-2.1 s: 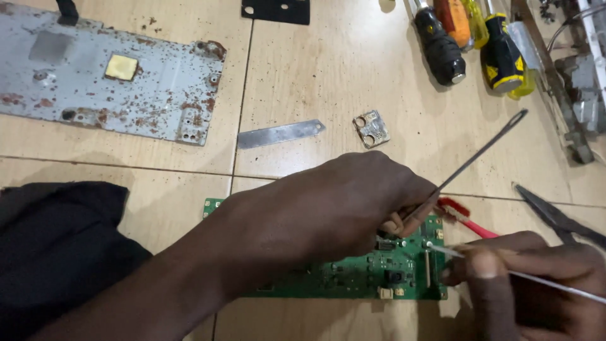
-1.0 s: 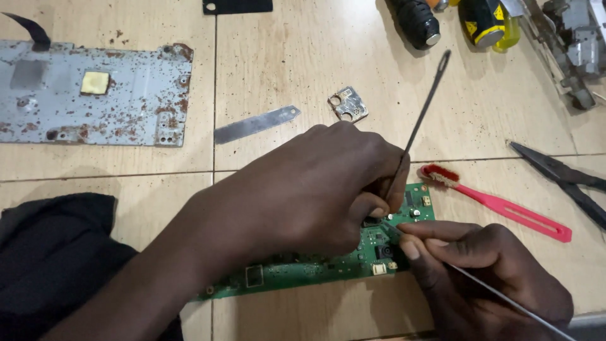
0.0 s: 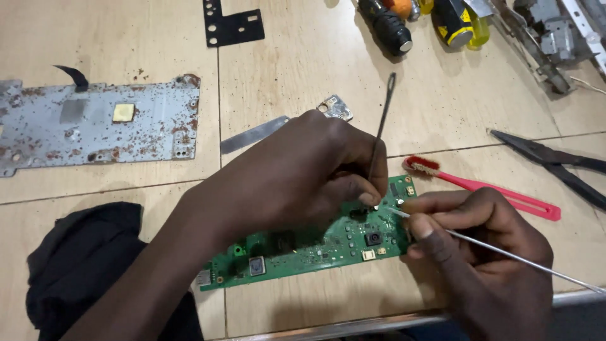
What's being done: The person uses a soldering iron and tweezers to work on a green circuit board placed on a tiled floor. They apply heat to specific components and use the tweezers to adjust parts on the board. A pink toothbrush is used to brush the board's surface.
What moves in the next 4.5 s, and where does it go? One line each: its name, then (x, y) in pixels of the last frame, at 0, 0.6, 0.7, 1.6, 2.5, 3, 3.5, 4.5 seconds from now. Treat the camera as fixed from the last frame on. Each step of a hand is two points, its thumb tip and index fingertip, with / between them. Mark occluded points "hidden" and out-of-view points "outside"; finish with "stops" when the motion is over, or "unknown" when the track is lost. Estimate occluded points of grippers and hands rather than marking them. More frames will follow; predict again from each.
long metal needle: (380, 137) (400, 168) (403, 168) (415, 173) (453, 226) (460, 221) (472, 231) (460, 224)
long metal needle: (497, 249) (502, 234) (505, 224) (395, 199) stops
pink toothbrush: (483, 189) (483, 189) (483, 189) (430, 162) (459, 184) (459, 184) (459, 184) (473, 197)
left hand: (373, 194)/(372, 203) (370, 207)/(379, 226) (365, 204)/(373, 228) (348, 215)/(346, 219) (324, 220)/(347, 219) (319, 213)/(354, 220) (330, 206)/(353, 221) (325, 209)/(349, 221)
right hand: (415, 223)/(439, 235) (431, 212)/(453, 224) (437, 211)/(456, 219) (385, 198)/(395, 182) (386, 227)/(398, 219) (386, 219)/(392, 227) (395, 224)/(420, 228) (388, 225)/(394, 234)

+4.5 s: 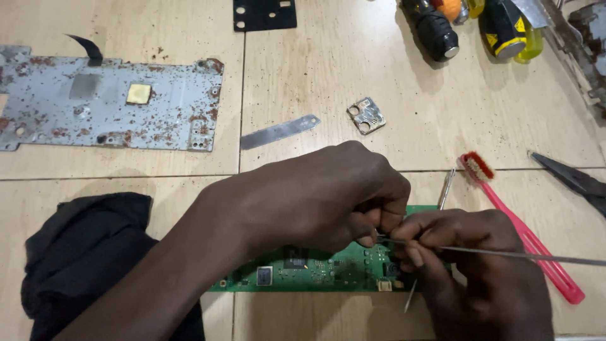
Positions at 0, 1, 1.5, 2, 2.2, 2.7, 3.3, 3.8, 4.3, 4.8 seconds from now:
long metal needle: (497, 253) (498, 259) (492, 253) (475, 211) hidden hidden hidden hidden hidden (499, 257)
pink toothbrush: (521, 227) (516, 226) (500, 205) stops
left hand: (349, 220)/(375, 237) (351, 223)/(369, 241) (345, 220)/(375, 239) (358, 224)/(361, 232) (361, 224)/(366, 234) (358, 229)/(369, 238) (355, 225)/(363, 233) (342, 221)/(377, 235) (340, 221)/(375, 235) (346, 220)/(377, 238)
right hand: (413, 243)/(420, 254) (420, 249)/(407, 251) (417, 243)/(414, 236) (410, 235)/(407, 230) (414, 240)/(392, 224) (400, 237)/(396, 250) (427, 246)/(412, 249) (438, 253)/(438, 250) (427, 245)/(429, 249) (432, 246)/(412, 241)

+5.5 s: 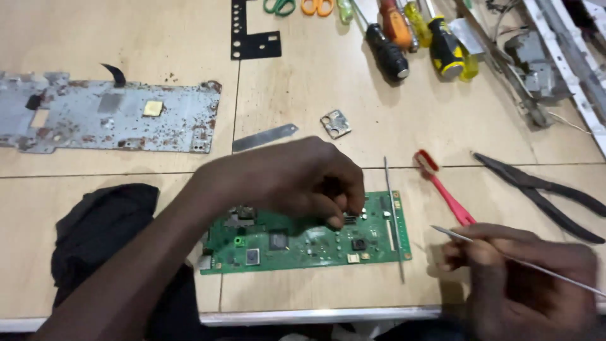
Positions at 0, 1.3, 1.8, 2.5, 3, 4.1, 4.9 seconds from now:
long metal needle: (521, 261) (556, 262) (503, 258) (445, 283) (439, 277) (430, 284) (404, 291)
long metal needle: (394, 220) (381, 224) (320, 242) (310, 215) (305, 219) (306, 220) (324, 235)
left hand: (339, 221)/(354, 218) (345, 172)/(348, 178) (317, 231)/(311, 217) (332, 227)/(330, 228) (329, 228)/(333, 230) (321, 238)/(334, 229) (330, 233)/(337, 240)
right hand: (488, 234)/(495, 244) (479, 243)/(493, 251) (423, 245)/(431, 246) (382, 251)/(396, 262) (378, 249)/(396, 260) (375, 248)/(393, 258) (378, 268)/(382, 282)

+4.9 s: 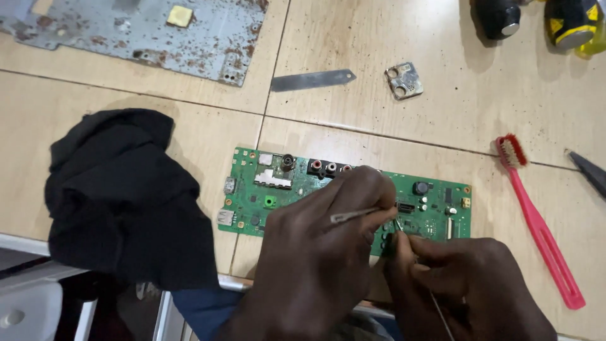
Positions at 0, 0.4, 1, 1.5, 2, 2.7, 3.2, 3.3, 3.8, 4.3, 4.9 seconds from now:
green circuit board: (327, 180) (327, 180) (327, 180) (327, 180) (327, 180) (327, 180) (327, 180) (327, 180) (327, 180) (340, 232) (341, 225)
long metal needle: (428, 289) (424, 288) (428, 298) (448, 293) (431, 283) (435, 282) (499, 293) (523, 312) outside (537, 335) (535, 336)
long metal needle: (365, 212) (363, 219) (365, 228) (327, 226) (332, 242) (325, 239) (286, 241) (266, 246) (144, 303) (103, 266) (109, 264)
left hand: (378, 213)/(387, 224) (384, 209)/(378, 218) (385, 213)/(377, 226) (368, 209)/(370, 224) (364, 221)/(363, 230) (360, 220)/(363, 226) (345, 226)/(352, 232) (333, 235)/(331, 240) (225, 296)/(226, 285) (183, 267)/(189, 257) (180, 268)/(185, 253)
right hand: (403, 258)/(404, 273) (379, 269)/(381, 291) (396, 249)/(412, 297) (414, 250)/(436, 291) (399, 242)/(399, 256) (409, 253)/(417, 275) (472, 249)/(517, 300) (504, 254)/(538, 303) (580, 286)/(523, 270) (518, 270)/(487, 242) (521, 267)/(482, 250)

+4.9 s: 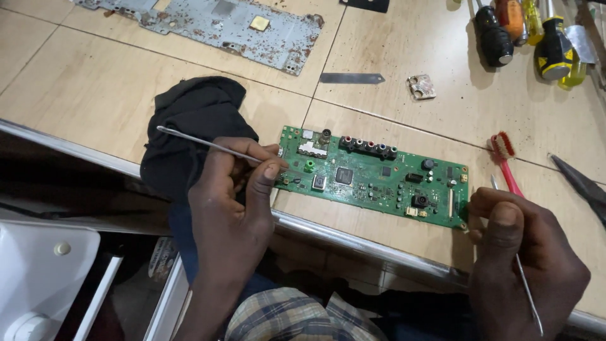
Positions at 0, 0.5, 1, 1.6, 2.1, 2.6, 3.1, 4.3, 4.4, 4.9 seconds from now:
green circuit board: (372, 175) (376, 174) (388, 178) stops
long metal needle: (517, 258) (548, 266) (565, 228) (577, 289) (537, 260) (478, 224) (457, 213) stops
long metal needle: (227, 151) (215, 155) (196, 166) (230, 164) (309, 168) (324, 163) (324, 164) (320, 165) stops
left hand: (272, 161)/(271, 159) (264, 164)/(263, 165) (248, 174)/(249, 169) (272, 172)/(270, 173) (336, 181)/(341, 184) (345, 176)/(350, 174) (336, 172)/(348, 176) (338, 166)/(357, 167) stops
right hand: (507, 200)/(480, 202) (544, 204)/(500, 203) (580, 215)/(551, 202) (567, 217)/(518, 212) (518, 231)/(486, 204) (409, 191)/(405, 179) (399, 179)/(409, 188) (403, 174)/(405, 191) (402, 175)/(405, 189) (403, 174)/(405, 194)

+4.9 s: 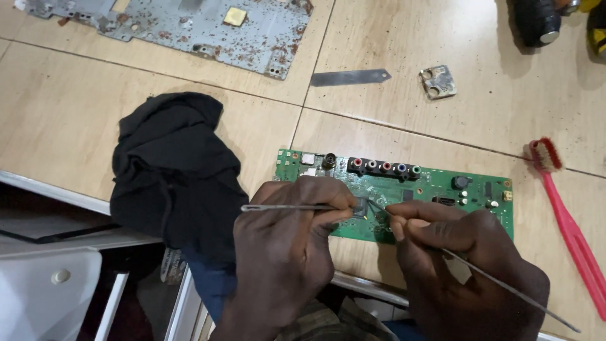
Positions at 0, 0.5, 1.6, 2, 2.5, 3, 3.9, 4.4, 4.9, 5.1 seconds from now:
long metal needle: (475, 268) (473, 267) (475, 271) (474, 270) (471, 274) (470, 273) (466, 273) (478, 277) (489, 273) (477, 280)
left hand: (327, 201)/(348, 210) (327, 201)/(348, 209) (314, 212)/(350, 207) (328, 202)/(349, 209) (323, 206)/(349, 212) (325, 204)/(348, 211) (320, 210)/(350, 207) (318, 208)/(351, 203) (312, 216)/(349, 207) (316, 210)/(350, 204)
right hand: (408, 212)/(411, 238) (411, 212)/(407, 238) (405, 214)/(408, 242) (404, 216)/(413, 246) (403, 216)/(415, 246) (405, 217)/(412, 250) (403, 213)/(413, 243) (404, 218)/(417, 251) (407, 223)/(417, 246) (394, 235)/(404, 248)

